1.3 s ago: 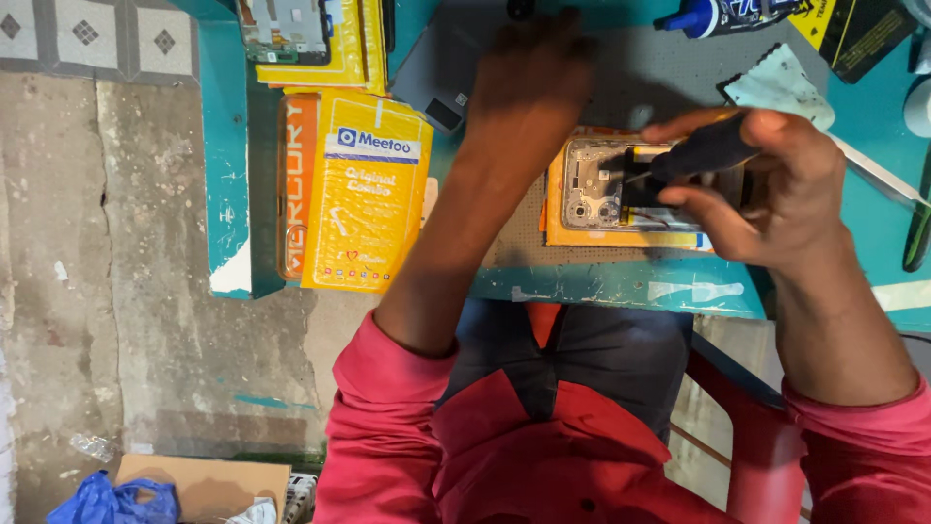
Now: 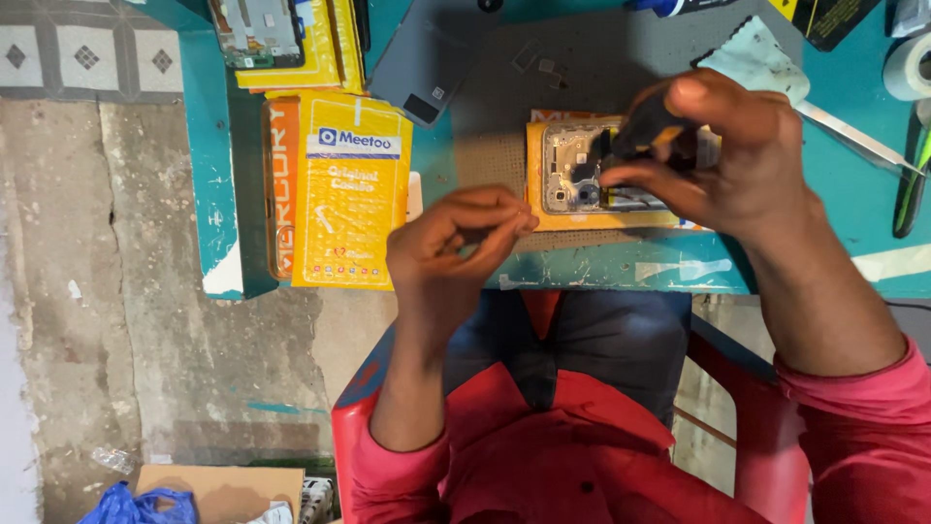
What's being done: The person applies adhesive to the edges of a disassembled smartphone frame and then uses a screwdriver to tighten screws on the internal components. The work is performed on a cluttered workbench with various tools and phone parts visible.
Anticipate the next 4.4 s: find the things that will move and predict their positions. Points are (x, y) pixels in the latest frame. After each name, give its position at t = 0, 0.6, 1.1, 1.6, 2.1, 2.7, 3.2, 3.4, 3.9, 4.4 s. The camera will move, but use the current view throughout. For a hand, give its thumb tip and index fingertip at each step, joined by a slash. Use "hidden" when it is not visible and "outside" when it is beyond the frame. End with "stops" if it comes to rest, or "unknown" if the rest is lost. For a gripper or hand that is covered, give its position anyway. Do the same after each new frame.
black and orange screwdriver: (644, 128) (655, 123) (657, 128) (661, 119) (664, 120) (645, 128) (639, 133) (642, 129) (647, 128) (698, 139)
left hand: (522, 223)/(511, 215) (515, 251)/(504, 232) (507, 244)/(504, 233) (499, 250)/(500, 233) (502, 249)/(504, 231) (497, 241)/(501, 221) (497, 241)/(500, 222) (500, 242)/(501, 223) (499, 240)/(503, 220) (530, 237)/(531, 213)
right hand: (615, 173)/(669, 88) (617, 159)/(688, 85) (634, 172)/(680, 77) (623, 169)/(675, 83) (622, 165)/(681, 81) (635, 159)/(658, 86) (631, 161)/(652, 103) (623, 168)/(664, 86) (618, 163)/(655, 86) (656, 183)/(733, 125)

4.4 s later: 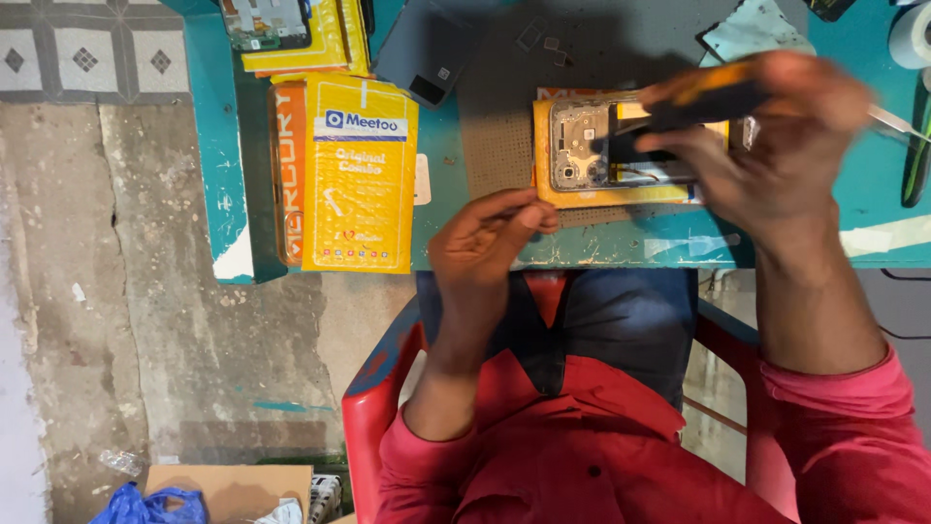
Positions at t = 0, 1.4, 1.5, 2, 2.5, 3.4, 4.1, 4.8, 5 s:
black and orange screwdriver: (698, 106) (724, 185) (715, 191) (697, 193) (670, 170) (695, 155) (689, 159) (654, 174) (662, 164)
left hand: (532, 215)/(532, 192) (569, 195)/(611, 156) (571, 193)/(612, 155) (571, 195)/(611, 157) (550, 206)/(587, 165) (536, 193)/(554, 147) (536, 193)/(552, 146) (561, 200)/(551, 143) (574, 204)/(550, 137)
right hand: (657, 156)/(734, 87) (676, 189)/(810, 192) (690, 196)/(769, 175) (692, 211)/(731, 162) (638, 183)/(708, 144) (656, 167)/(747, 123) (648, 176)/(738, 128) (634, 194)/(671, 150) (623, 199)/(685, 132)

